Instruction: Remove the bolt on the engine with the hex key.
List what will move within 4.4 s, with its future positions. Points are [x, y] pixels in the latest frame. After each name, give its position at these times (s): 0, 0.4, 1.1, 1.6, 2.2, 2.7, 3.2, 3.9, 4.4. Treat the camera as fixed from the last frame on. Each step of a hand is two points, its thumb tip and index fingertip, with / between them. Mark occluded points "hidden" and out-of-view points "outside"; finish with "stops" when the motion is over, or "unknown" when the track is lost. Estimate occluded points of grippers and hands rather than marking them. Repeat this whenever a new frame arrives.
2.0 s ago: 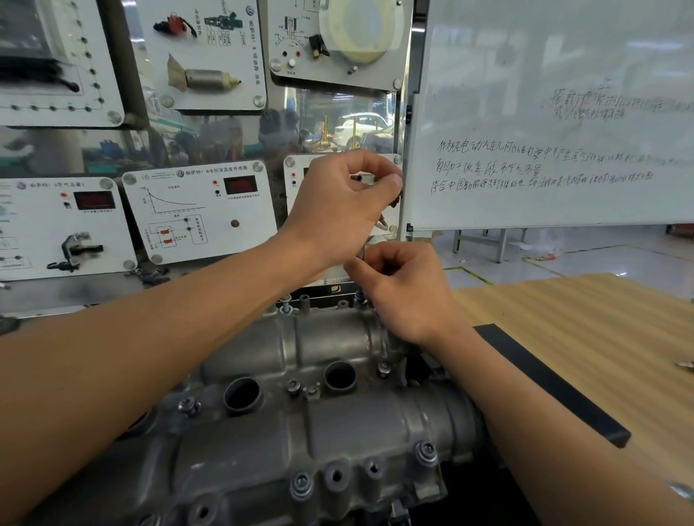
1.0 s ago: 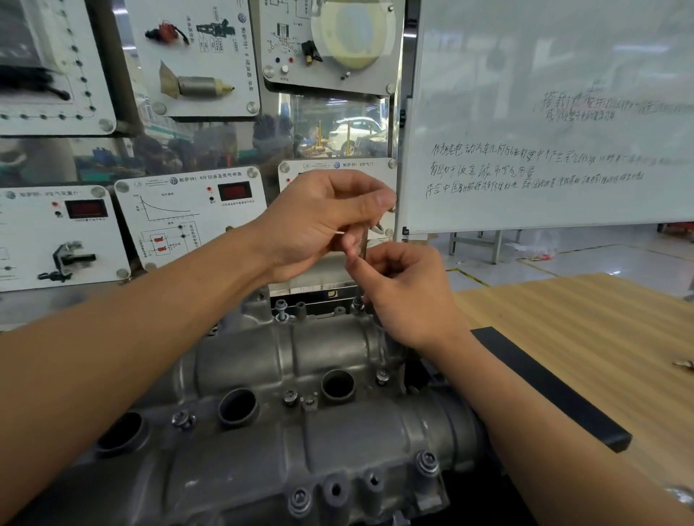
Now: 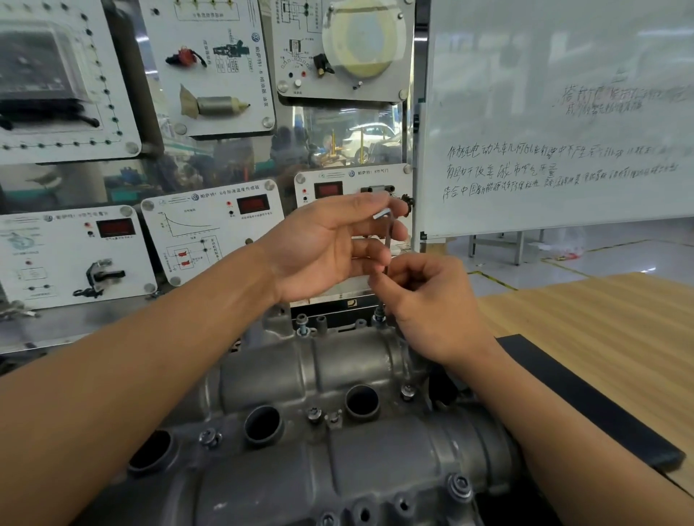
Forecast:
silver L-shaped hex key: [387, 247] [379, 260] [385, 251] [379, 256] [380, 264] [388, 252] [381, 256] [387, 255] [389, 251]
left hand: [390, 203]/[406, 218] [410, 191]/[390, 243] [368, 201]/[403, 211] [416, 200]/[392, 239] [388, 196]/[400, 261] [396, 208]/[410, 241] [401, 184]/[403, 262] [400, 209]/[418, 190] [387, 272]/[403, 258]
right hand: [371, 272]/[385, 298] [364, 274]/[378, 300] [366, 265]/[381, 298] [365, 268]/[374, 279] [366, 282]/[380, 299] [367, 274]/[375, 290] [367, 286]/[376, 301] [376, 286]/[380, 302] [372, 273]/[375, 292]

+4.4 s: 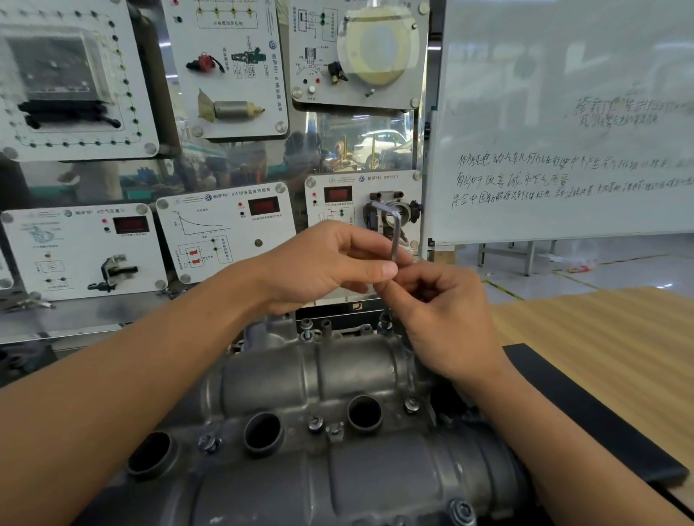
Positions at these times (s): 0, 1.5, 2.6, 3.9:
left hand: [391, 274]/[408, 262] [391, 258]/[411, 244] [396, 256]/[414, 242] [400, 251]/[413, 240]

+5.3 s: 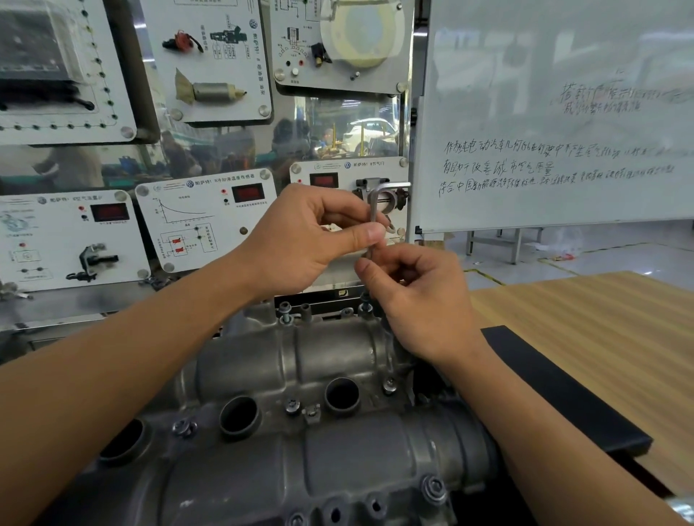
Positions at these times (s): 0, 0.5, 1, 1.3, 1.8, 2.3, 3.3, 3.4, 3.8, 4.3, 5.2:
silver L-shaped hex key: [372, 236] [369, 241] [369, 235] [371, 241] [369, 236] [369, 238] [375, 235] [374, 235] [379, 229] [382, 212] [440, 349]
left hand: [382, 232]/[389, 226] [377, 224]/[385, 218] [385, 232]/[380, 221] [392, 230]/[369, 228] [379, 236]/[388, 223] [383, 230]/[383, 228] [362, 303]/[371, 289] [361, 307]/[370, 289] [368, 302]/[376, 293] [373, 309]/[373, 296] [420, 286]/[473, 294]
right hand: [359, 259]/[365, 281] [358, 260]/[363, 268] [367, 253]/[357, 271] [358, 258]/[366, 270] [365, 254]/[356, 278] [359, 261]/[364, 277] [364, 258]/[346, 263] [362, 258]/[344, 261] [365, 253]/[350, 259] [368, 234]/[360, 251] [427, 368]/[418, 409]

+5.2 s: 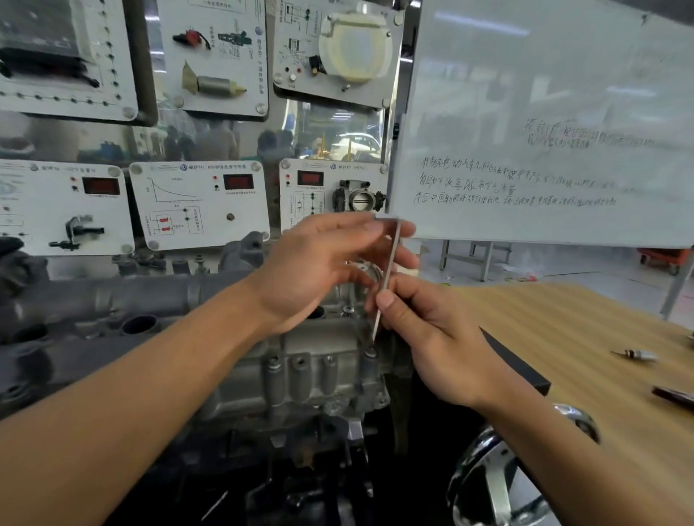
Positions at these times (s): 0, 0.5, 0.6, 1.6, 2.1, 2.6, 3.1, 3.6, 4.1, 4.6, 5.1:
left hand: [376, 226]/[413, 237] [381, 191]/[424, 240] [381, 187]/[426, 247] [418, 202]/[440, 223] [391, 210]/[439, 224] [438, 201]/[414, 221] [379, 211]/[419, 205] [439, 216]/[432, 224] [386, 210]/[433, 210] [437, 212]/[417, 225] [386, 215]/[428, 220]
right hand: [377, 288]/[368, 315] [382, 281]/[368, 305] [378, 288]/[364, 313] [367, 309]/[384, 340] [375, 298]/[365, 324] [370, 304]/[356, 324] [373, 300]/[357, 322] [373, 298]/[357, 326] [371, 301]/[368, 336] [371, 299]/[359, 330] [374, 296]/[367, 335]

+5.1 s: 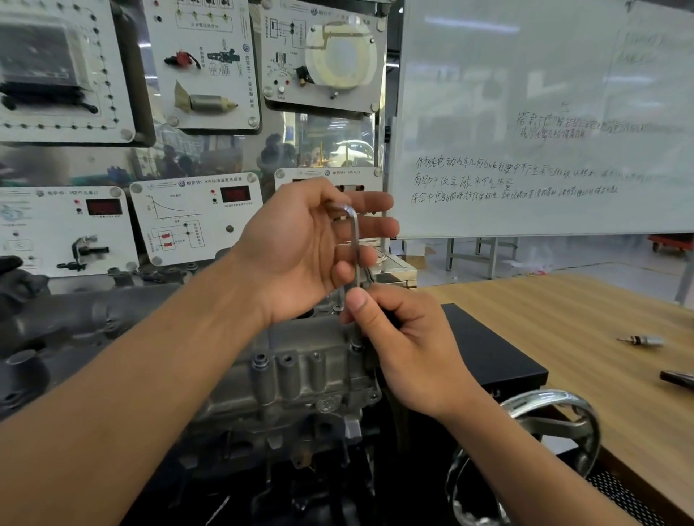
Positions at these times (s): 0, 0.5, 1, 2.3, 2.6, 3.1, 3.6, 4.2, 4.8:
silver L-shaped hex key: [357, 265] [356, 270] [357, 261] [360, 263] [374, 263] [369, 266] [361, 273] [360, 263] [361, 269]
left hand: [358, 208]/[399, 210] [400, 199]/[399, 218] [365, 199]/[405, 212] [381, 206]/[405, 225] [363, 193]/[397, 216] [361, 197]/[392, 184] [433, 213]/[427, 221] [352, 198]/[404, 181] [350, 213]/[387, 163]
right hand: [354, 288]/[351, 328] [359, 278]/[346, 324] [360, 285]/[348, 329] [372, 278]/[347, 325] [380, 273]/[348, 324] [378, 273]/[349, 327] [364, 281]/[350, 335] [364, 282]/[347, 331] [369, 284]/[347, 335]

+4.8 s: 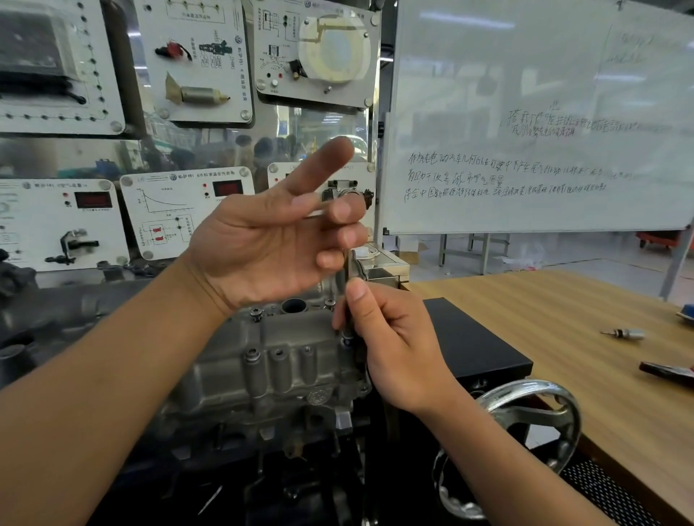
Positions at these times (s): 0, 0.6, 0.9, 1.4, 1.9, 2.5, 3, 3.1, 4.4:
silver L-shaped hex key: [351, 262] [346, 257] [354, 256] [347, 265] [350, 259] [364, 256] [353, 262] [349, 265] [362, 252]
left hand: [340, 207]/[375, 159] [353, 200]/[400, 189] [341, 193]/[384, 188] [385, 182]/[394, 222] [387, 169]/[396, 220] [356, 203]/[411, 205] [395, 181]/[388, 218] [378, 177]/[378, 218] [359, 184]/[388, 181]
right hand: [359, 277]/[338, 327] [358, 274]/[338, 327] [364, 270]/[335, 324] [361, 271]/[336, 323] [361, 269]/[344, 326] [348, 281]/[348, 326] [344, 280]/[344, 322] [340, 282]/[345, 323] [346, 283]/[339, 313]

